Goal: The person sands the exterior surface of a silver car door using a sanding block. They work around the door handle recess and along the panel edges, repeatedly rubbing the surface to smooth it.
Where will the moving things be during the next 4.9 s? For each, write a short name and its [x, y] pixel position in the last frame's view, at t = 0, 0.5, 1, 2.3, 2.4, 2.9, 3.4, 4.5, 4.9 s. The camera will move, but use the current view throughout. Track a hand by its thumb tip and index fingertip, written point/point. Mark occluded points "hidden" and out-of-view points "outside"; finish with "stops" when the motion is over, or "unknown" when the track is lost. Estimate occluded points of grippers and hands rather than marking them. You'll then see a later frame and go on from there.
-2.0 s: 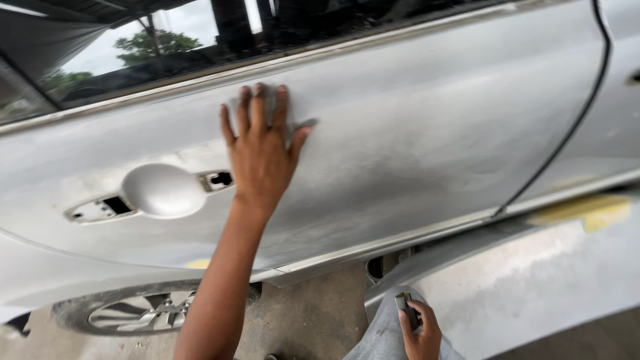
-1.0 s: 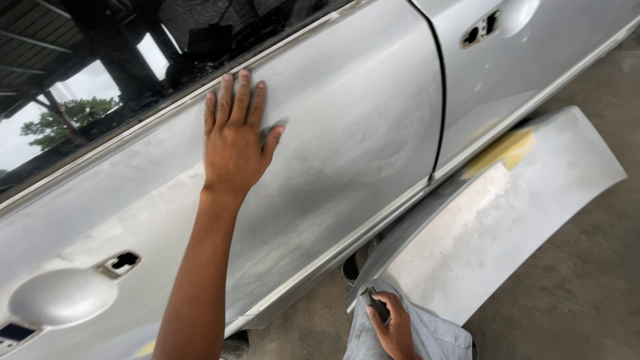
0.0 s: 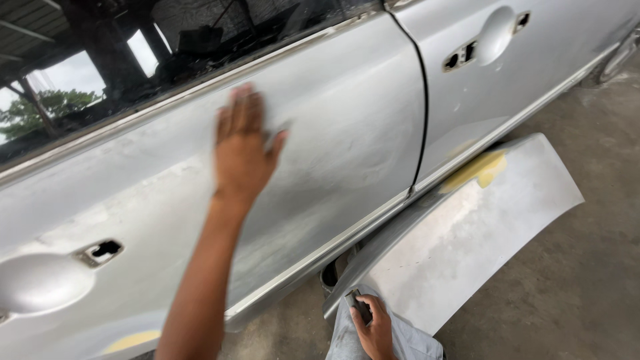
dark gray sanding block: [360, 306] [361, 274] [304, 81] [111, 200] [180, 157] [286, 86] [283, 91] [269, 129] [351, 66]
left hand: [284, 132]/[254, 94] [130, 237]/[116, 230] [115, 181]/[114, 166] [91, 230]/[49, 183] [100, 226]/[61, 184] [128, 212]/[91, 173] [116, 224]/[75, 189] [130, 208]/[108, 183] [138, 205]/[116, 178]
right hand: [351, 307]/[358, 297] [359, 277]/[364, 265] [303, 87]/[297, 81] [146, 197]/[128, 207] [217, 150]/[187, 162] [292, 96]/[282, 93] [296, 104]/[282, 103] [289, 136]/[281, 134] [340, 79]/[344, 67]

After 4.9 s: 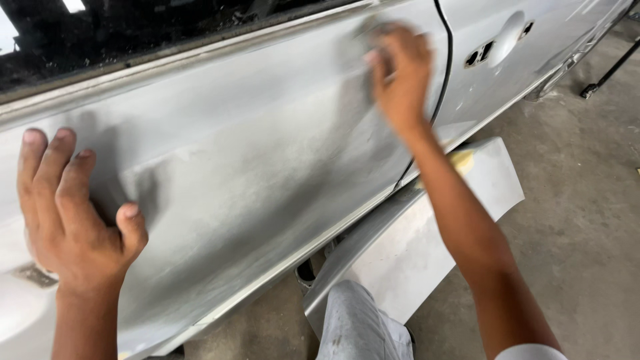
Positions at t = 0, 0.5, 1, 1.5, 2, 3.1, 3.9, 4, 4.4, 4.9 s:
dark gray sanding block: [380, 44] [396, 46] [400, 32] [161, 105] [396, 34] [285, 50] [375, 40] [288, 77] outside outside
left hand: [129, 196]/[87, 156] [131, 195]/[87, 157] [130, 200]/[83, 156] [135, 201]/[79, 145] [153, 189]/[97, 137] outside outside outside outside [4, 324]/outside
right hand: [365, 57]/[371, 44] [385, 47]/[394, 40] [396, 37]/[397, 29] [194, 107]/[178, 114] [389, 49]/[391, 40] [272, 58]/[263, 60] [362, 56]/[352, 59] unknown

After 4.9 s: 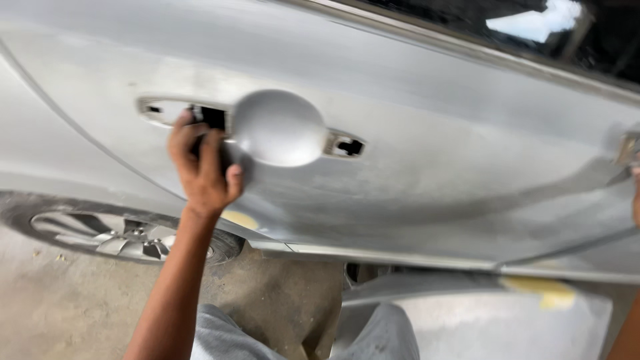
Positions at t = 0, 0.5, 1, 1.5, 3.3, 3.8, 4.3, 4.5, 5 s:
dark gray sanding block: [98, 29] [73, 8] [516, 117] [74, 1] [186, 28] [530, 149] [457, 130] [638, 204] [368, 129]
left hand: [235, 161]/[220, 130] [228, 152]/[221, 126] [254, 156]/[229, 124] [243, 149]/[232, 123] [238, 147]/[228, 123] [233, 158]/[218, 131] [204, 160]/[199, 136] [204, 165]/[191, 137] [183, 160]/[164, 140]

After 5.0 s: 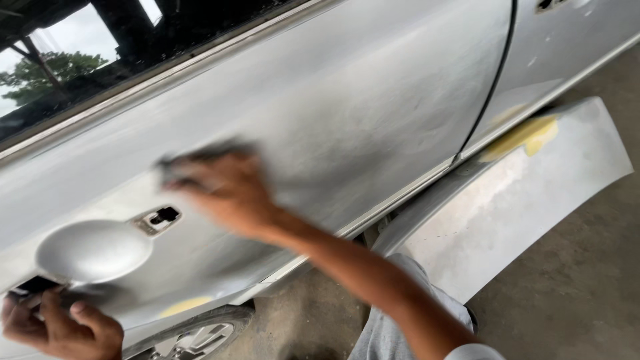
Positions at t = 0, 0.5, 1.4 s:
dark gray sanding block: [182, 170] [437, 23] [503, 39]
left hand: [76, 303]/[61, 295] [104, 288]/[68, 289] [184, 111]/[178, 90]
right hand: [199, 185]/[181, 181] [415, 25]/[430, 16] [489, 51]/[501, 40]

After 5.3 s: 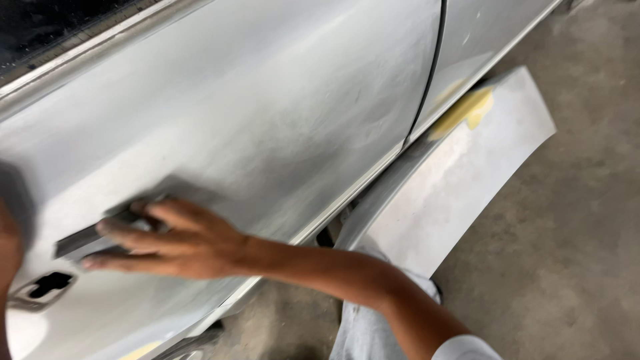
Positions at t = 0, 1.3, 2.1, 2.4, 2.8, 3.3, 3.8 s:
dark gray sanding block: [95, 240] [268, 247] [274, 140] [334, 13] [311, 98] outside [241, 140]
left hand: [41, 203]/[45, 190] [276, 295]/[263, 230] [173, 95]/[163, 99] [135, 77]/[118, 67] [125, 67]/[126, 72] [124, 80]/[133, 82] [136, 91]/[145, 90]
right hand: [123, 235]/[84, 254] [283, 257]/[288, 232] [256, 163]/[265, 144] [326, 41]/[336, 30] [302, 116]/[309, 109] outside [250, 160]/[247, 136]

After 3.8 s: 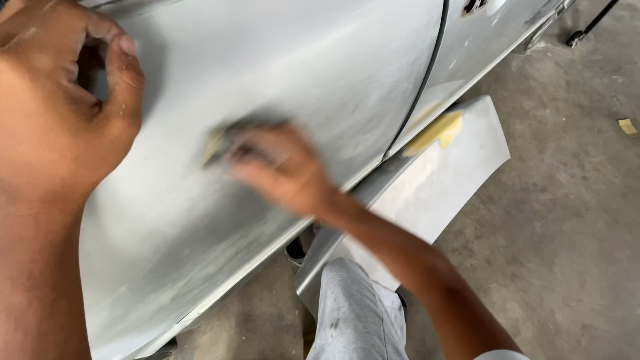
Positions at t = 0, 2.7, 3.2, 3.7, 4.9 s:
dark gray sanding block: [230, 146] [437, 35] [404, 49] [360, 67] [274, 116]
left hand: [116, 82]/[128, 81] [152, 55]/[151, 49] unknown
right hand: [237, 168]/[238, 143] [427, 31]/[437, 33] unknown

